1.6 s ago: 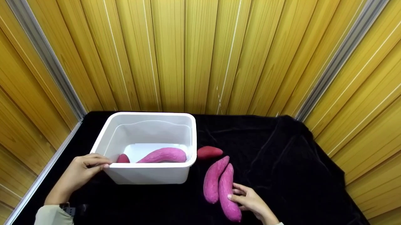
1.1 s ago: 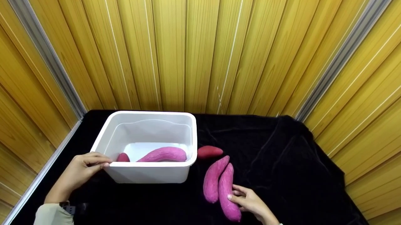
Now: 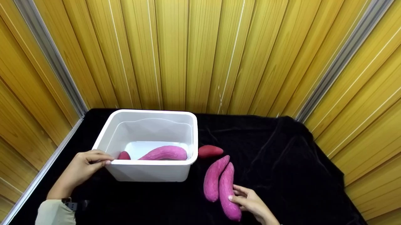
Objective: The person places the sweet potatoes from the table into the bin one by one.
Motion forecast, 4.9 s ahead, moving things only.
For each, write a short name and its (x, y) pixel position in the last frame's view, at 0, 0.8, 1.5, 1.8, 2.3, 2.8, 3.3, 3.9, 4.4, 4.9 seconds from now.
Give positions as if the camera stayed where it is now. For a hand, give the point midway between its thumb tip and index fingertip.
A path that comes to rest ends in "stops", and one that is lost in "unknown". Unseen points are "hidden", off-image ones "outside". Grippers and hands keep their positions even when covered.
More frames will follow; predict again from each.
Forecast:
long purple sweet potato: (227, 192) (229, 189) (228, 185) (228, 183) (228, 179) (227, 174) (225, 168) (222, 157) (218, 146) (213, 138)
right hand: (234, 192) (236, 189) (236, 186) (236, 184) (236, 180) (236, 175) (234, 168) (231, 159) (228, 148) (222, 140)

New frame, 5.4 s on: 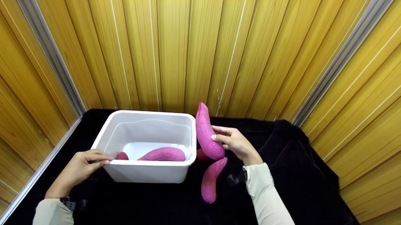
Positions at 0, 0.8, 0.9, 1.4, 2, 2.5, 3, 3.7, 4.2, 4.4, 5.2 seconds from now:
long purple sweet potato: (206, 133) (188, 128) (187, 128) (181, 128) (175, 130) (174, 132) (170, 135) (144, 158) stops
right hand: (214, 134) (197, 130) (195, 130) (188, 130) (182, 133) (181, 134) (181, 134) (183, 136) (187, 135) (190, 135) (207, 142)

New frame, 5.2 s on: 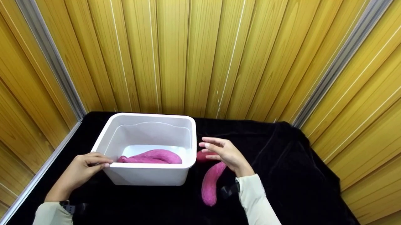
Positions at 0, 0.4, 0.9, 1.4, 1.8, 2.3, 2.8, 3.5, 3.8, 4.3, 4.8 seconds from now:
right hand: (207, 144) (216, 151) (222, 163) (227, 173) (225, 179) (221, 182) stops

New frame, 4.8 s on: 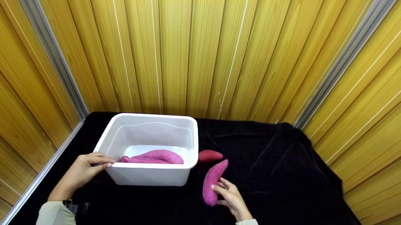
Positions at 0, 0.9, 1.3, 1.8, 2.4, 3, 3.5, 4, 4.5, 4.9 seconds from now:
curved purple sweet potato: (211, 181) (214, 175) (214, 170) (214, 163) (214, 152) (209, 140) (200, 135) (189, 130) (179, 129) (174, 127)
right hand: (219, 184) (221, 177) (222, 172) (223, 165) (223, 154) (218, 143) (209, 137) (198, 133) (187, 131) (182, 131)

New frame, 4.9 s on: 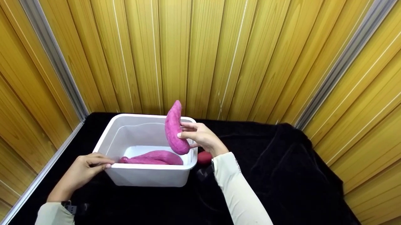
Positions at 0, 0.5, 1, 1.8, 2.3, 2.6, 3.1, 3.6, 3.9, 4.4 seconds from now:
curved purple sweet potato: (174, 128) (169, 130) (168, 133) (148, 151) stops
right hand: (181, 131) (177, 134) (176, 136) (179, 136) (182, 137) (187, 135) (200, 136) (211, 139) (213, 143) (213, 148)

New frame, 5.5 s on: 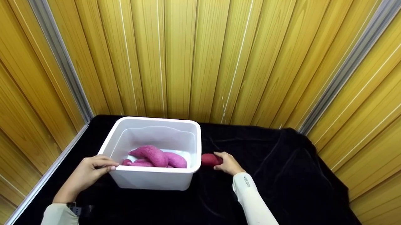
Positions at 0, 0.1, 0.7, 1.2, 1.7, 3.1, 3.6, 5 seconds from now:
small red sweet potato: (212, 160) (212, 159) (212, 159) (213, 159) (216, 158) (216, 151) (215, 147) (206, 133)
right hand: (217, 162) (217, 163) (218, 163) (220, 164) (223, 162) (225, 155) (224, 152) (213, 138)

